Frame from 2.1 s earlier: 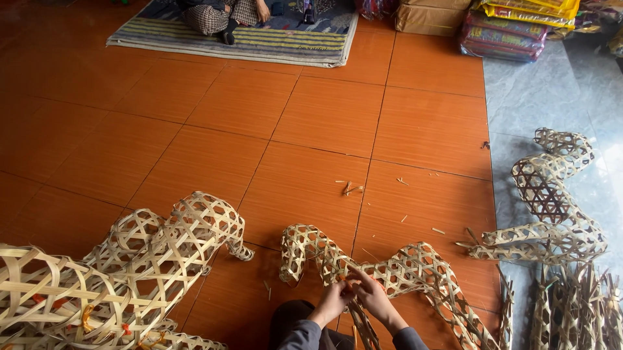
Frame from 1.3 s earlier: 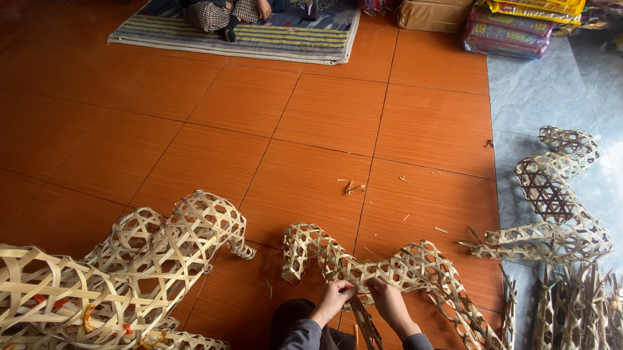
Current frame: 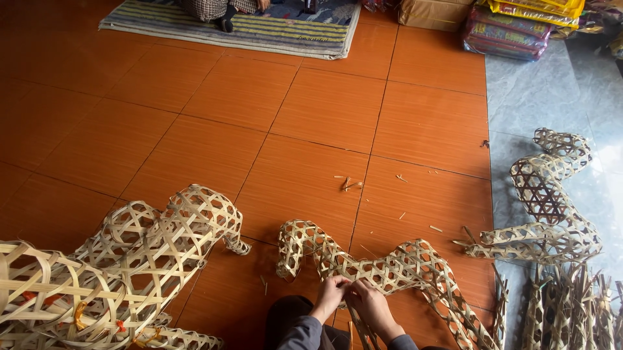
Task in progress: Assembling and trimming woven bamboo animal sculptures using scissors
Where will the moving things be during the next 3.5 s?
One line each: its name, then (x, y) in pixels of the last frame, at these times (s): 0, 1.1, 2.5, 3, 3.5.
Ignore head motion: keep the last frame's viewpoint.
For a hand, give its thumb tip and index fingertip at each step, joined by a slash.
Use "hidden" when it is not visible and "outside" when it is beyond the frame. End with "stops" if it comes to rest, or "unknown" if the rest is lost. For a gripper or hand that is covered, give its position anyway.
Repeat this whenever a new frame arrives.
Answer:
small woven bamboo horse: (382, 273) (383, 273) (378, 290) (386, 310) (395, 306)
orange plastic string: (347, 286) hidden (355, 323) (329, 329) (332, 336)
left hand: (353, 283)/(354, 285) (348, 292)/(347, 281) (352, 321)/(355, 327) (347, 330)/(351, 331) (347, 335)/(351, 331)

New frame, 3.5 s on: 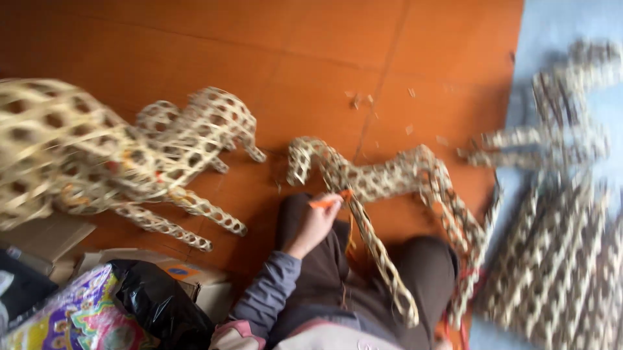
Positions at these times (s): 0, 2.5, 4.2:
orange plastic string: (327, 202) (303, 196) (329, 206)
left hand: (340, 201)/(344, 200) (299, 198)/(306, 196) (325, 213)/(330, 215)

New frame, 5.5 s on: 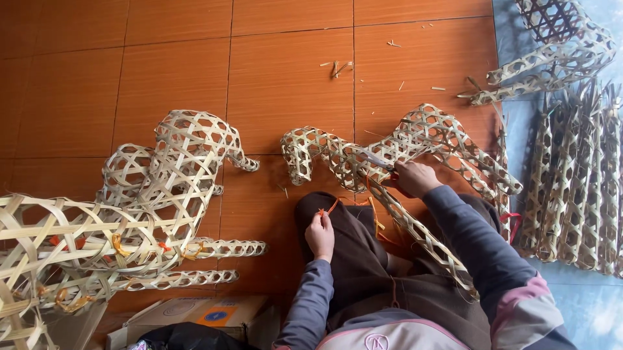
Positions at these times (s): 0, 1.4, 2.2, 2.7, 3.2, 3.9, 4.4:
red-handled scissors: (387, 166) (396, 173) (395, 172) (388, 181) (386, 183) (403, 171) (416, 164)
right hand: (389, 181)/(400, 173) (403, 180)/(402, 169) (400, 183)/(400, 170) (394, 185)/(392, 176) (391, 189)/(398, 186) (403, 190)/(418, 183) (416, 183)/(428, 173)

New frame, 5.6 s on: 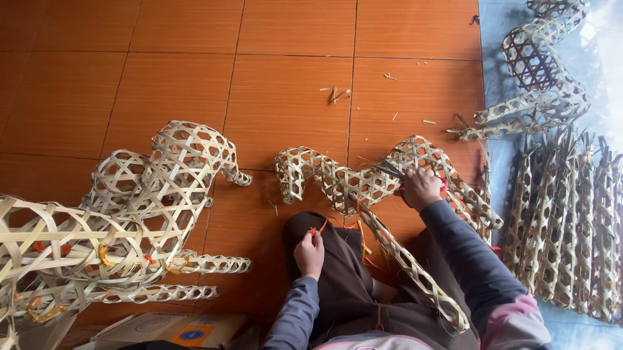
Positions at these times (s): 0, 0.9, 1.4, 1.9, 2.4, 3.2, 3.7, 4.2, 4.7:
orange plastic string: (317, 229) (320, 220) (343, 238) (352, 245) (364, 253) hidden hidden hidden hidden
left hand: (316, 232)/(315, 235) (321, 221)/(320, 227) (343, 239)/(347, 242) (376, 272)/(384, 270) (376, 258)/(375, 255) (357, 252)/(357, 253) (379, 263)/(400, 266) (349, 258)/(371, 263) (361, 257)/(371, 265)

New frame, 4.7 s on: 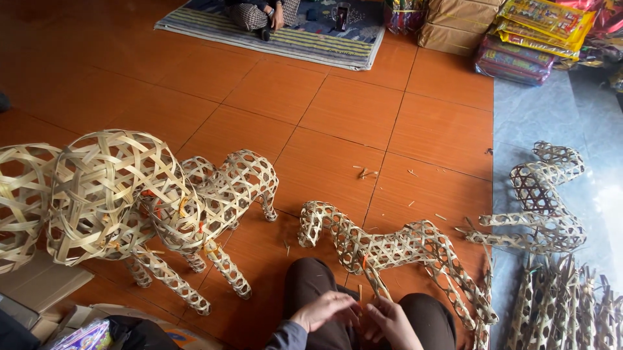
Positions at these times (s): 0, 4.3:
right hand: (366, 307)/(369, 314) (366, 299)/(363, 287)

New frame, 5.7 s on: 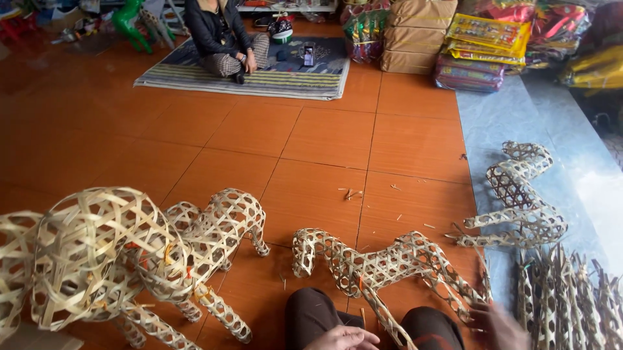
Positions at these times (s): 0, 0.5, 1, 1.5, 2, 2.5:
left hand: (363, 332)/(376, 338) (370, 329)/(381, 332) (372, 340)/(382, 334) (372, 347)/(373, 347) (370, 346)/(366, 349) (365, 338)/(362, 342)

